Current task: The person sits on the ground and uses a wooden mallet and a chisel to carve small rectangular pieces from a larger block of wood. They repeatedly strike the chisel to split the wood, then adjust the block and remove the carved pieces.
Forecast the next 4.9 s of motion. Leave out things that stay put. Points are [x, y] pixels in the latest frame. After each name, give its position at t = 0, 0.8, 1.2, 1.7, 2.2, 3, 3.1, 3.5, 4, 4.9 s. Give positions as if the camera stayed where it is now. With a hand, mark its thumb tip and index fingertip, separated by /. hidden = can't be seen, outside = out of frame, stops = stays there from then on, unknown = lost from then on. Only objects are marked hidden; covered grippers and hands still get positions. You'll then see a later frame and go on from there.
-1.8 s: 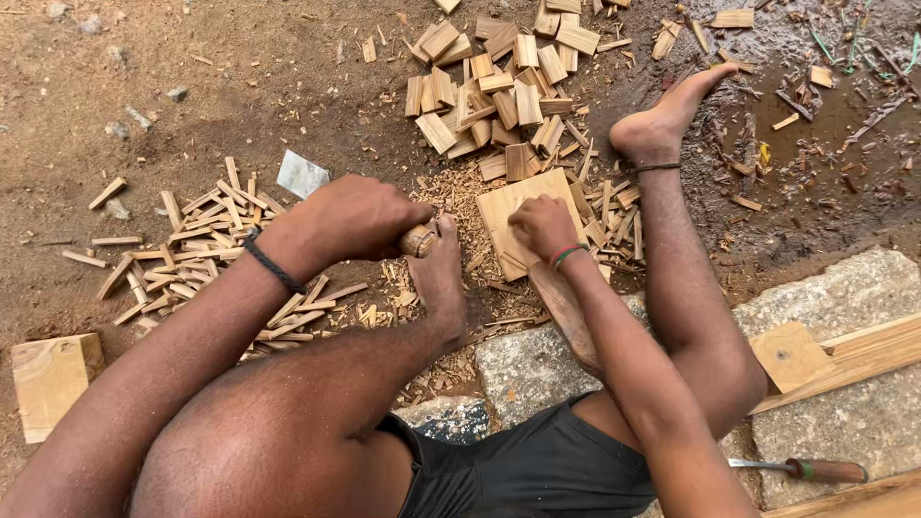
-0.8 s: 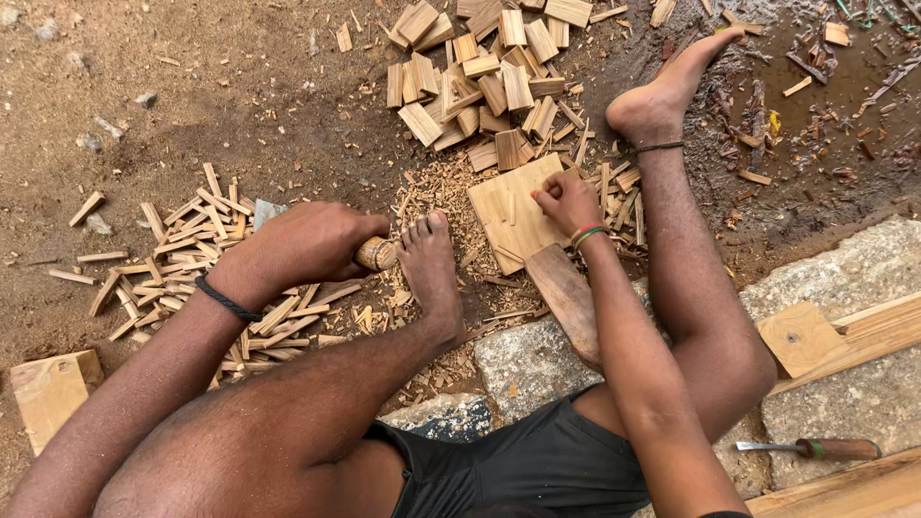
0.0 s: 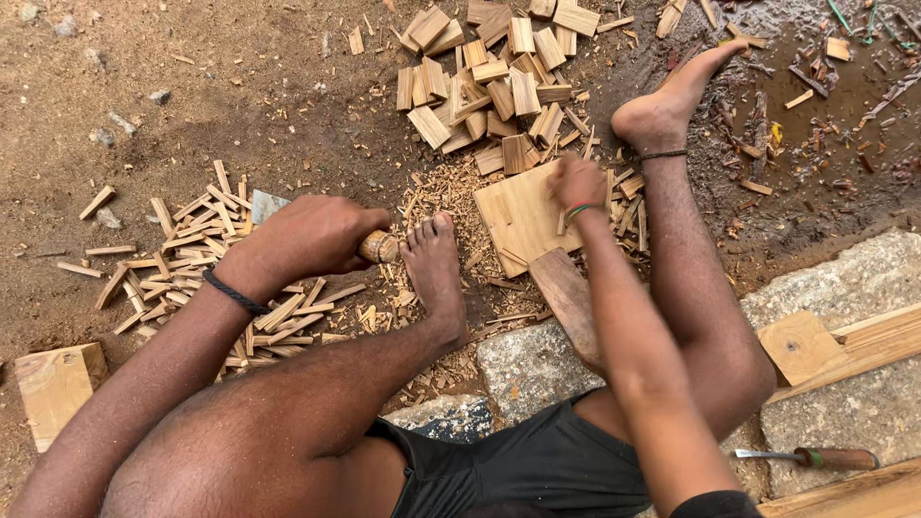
wide chisel with round wooden handle: [325, 229] [296, 236] [293, 242] [289, 236] [290, 241] [297, 240] [298, 238] [295, 239] [293, 233] [249, 187]
handful of thin wood sticks: hidden hidden hidden [600, 146] [618, 163] [569, 204] [549, 203] [496, 190] [500, 238] [290, 232]
left hand: [369, 264]/[377, 232] [349, 274]/[357, 245] [343, 274]/[353, 248] [333, 270]/[347, 240] [336, 275]/[346, 245] [349, 275]/[345, 248] [352, 274]/[347, 247] [352, 270]/[346, 244] [349, 265]/[348, 233] [297, 171]/[268, 160]
right hand: [551, 178]/[557, 177] [596, 162]/[597, 155] [590, 163]/[598, 158] [599, 157]/[606, 148] [620, 160]/[619, 158] [544, 214]/[568, 216] [538, 211]/[559, 211] [487, 200]/[505, 194] [497, 255]/[513, 230] [362, 212]/[373, 179]

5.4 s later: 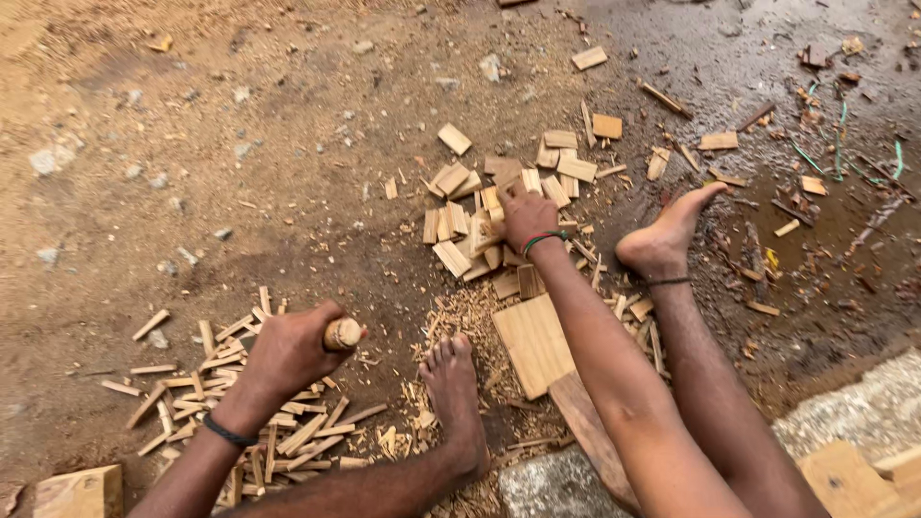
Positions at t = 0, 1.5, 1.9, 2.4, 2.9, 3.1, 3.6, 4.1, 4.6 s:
wide chisel with round wooden handle: [314, 338] [354, 313] [323, 283] [615, 268] [541, 316] [543, 322] [549, 332] [534, 325] hidden
club-shaped wooden mallet: [607, 460] [607, 460] [607, 460] [628, 485] [754, 494] outside outside outside [657, 452]
small rectangular wood block: [509, 187] [534, 352] [578, 431] stops
left hand: [356, 338]/[341, 324] [393, 319]/[382, 305] [396, 289]/[379, 277] [664, 287]/[644, 254] [582, 324]/[567, 313] [583, 330]/[564, 320] [581, 335]/[572, 322] [574, 336]/[557, 323] [526, 329]/[529, 308]
right hand: [500, 222]/[506, 197] [512, 330]/[507, 315] [572, 391]/[588, 357] [614, 508]/[617, 434] [696, 513]/[741, 446] outside/[827, 507] outside [785, 487]/[894, 501] [630, 415]/[660, 369]

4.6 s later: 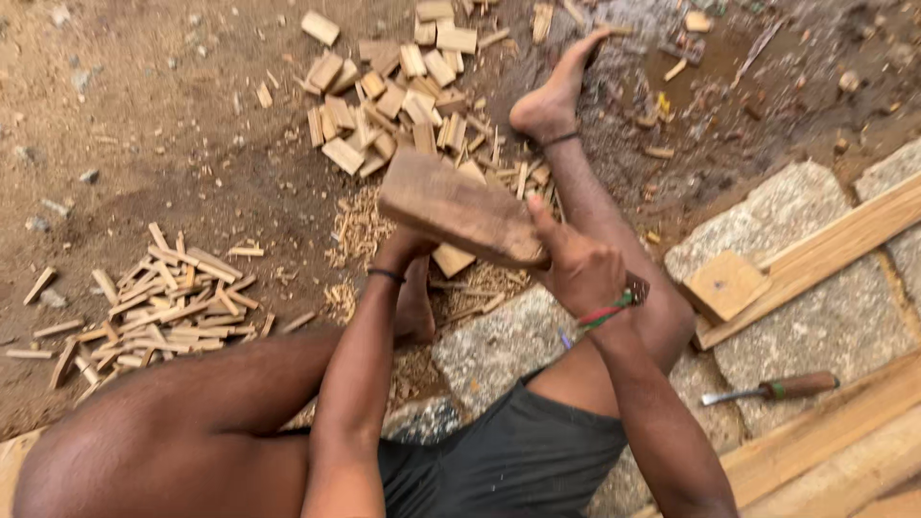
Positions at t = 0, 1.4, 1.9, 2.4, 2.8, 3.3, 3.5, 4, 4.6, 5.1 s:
wide chisel with round wooden handle: hidden [422, 200] [430, 211] [434, 210] [437, 209] [432, 201] [431, 202] [418, 191] [402, 178] [392, 142]
club-shaped wooden mallet: [504, 233] [654, 221] [650, 209] [522, 221] [549, 213] [565, 235] [568, 227] [524, 224] [569, 278] [539, 305]
left hand: [451, 222]/[450, 203] [460, 204]/[447, 197] [467, 221]/[452, 209] [453, 224]/[447, 207] [469, 225]/[463, 210] [467, 212]/[455, 202] [469, 215]/[453, 202] [461, 225]/[457, 205] [448, 179]/[429, 175] [446, 145]/[432, 128]
right hand: [529, 255]/[535, 197] [583, 260]/[688, 248] [574, 259]/[668, 234] [539, 245]/[547, 183] [540, 258]/[597, 189] [566, 278]/[614, 217] [567, 272]/[616, 210] [551, 237]/[564, 183] [581, 323]/[612, 258] [549, 357]/[551, 310]

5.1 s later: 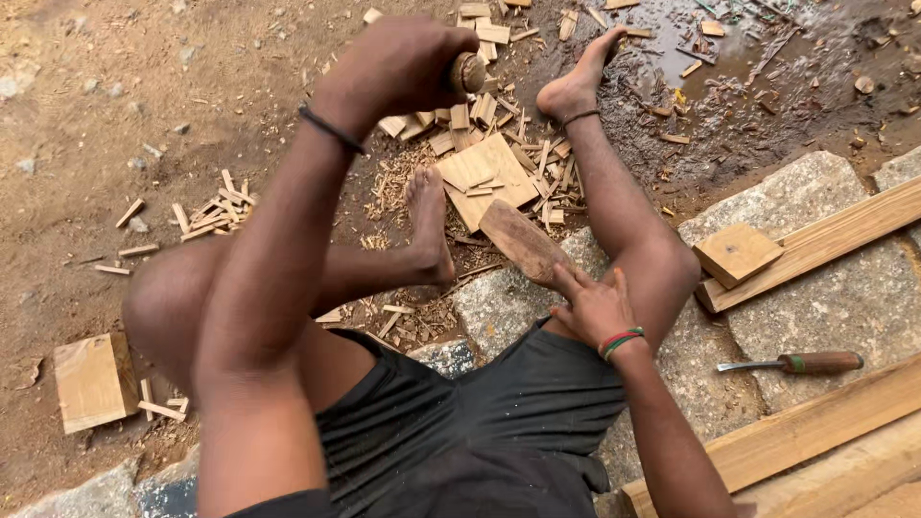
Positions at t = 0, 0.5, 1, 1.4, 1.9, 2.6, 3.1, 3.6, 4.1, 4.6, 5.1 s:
wide chisel with round wooden handle: [424, 69] [300, 20] [299, 105] [282, 126] [264, 108] [274, 114] [271, 126] [302, 153] [284, 116] [302, 153] [311, 120]
club-shaped wooden mallet: [550, 266] [537, 245] stops
small pale wood block: hidden hidden hidden hidden hidden hidden hidden [477, 75] [528, 85] [529, 98] [498, 101]
few narrow wood strips: [482, 187] [482, 187] [472, 188] [499, 166] [436, 149] [534, 123] [668, 41] stops
left hand: [470, 75]/[459, 59] [336, 42]/[315, 26] [351, 128]/[336, 121] [330, 156]/[328, 132] [319, 137]/[317, 110] [323, 140]/[319, 116] [320, 151]/[320, 130] [344, 174]/[346, 156] [330, 149]/[335, 124] [334, 177]/[345, 161] [355, 139]/[350, 131]
right hand: [554, 308]/[560, 264] [540, 201]/[545, 176] [479, 201]/[473, 181] [492, 177]/[500, 162] [415, 157]/[428, 141] [537, 111]/[527, 113] [488, 90]/[496, 86] [474, 90]/[479, 80] [531, 109]/[532, 103] [528, 96]/[552, 80] [505, 102]/[501, 91]

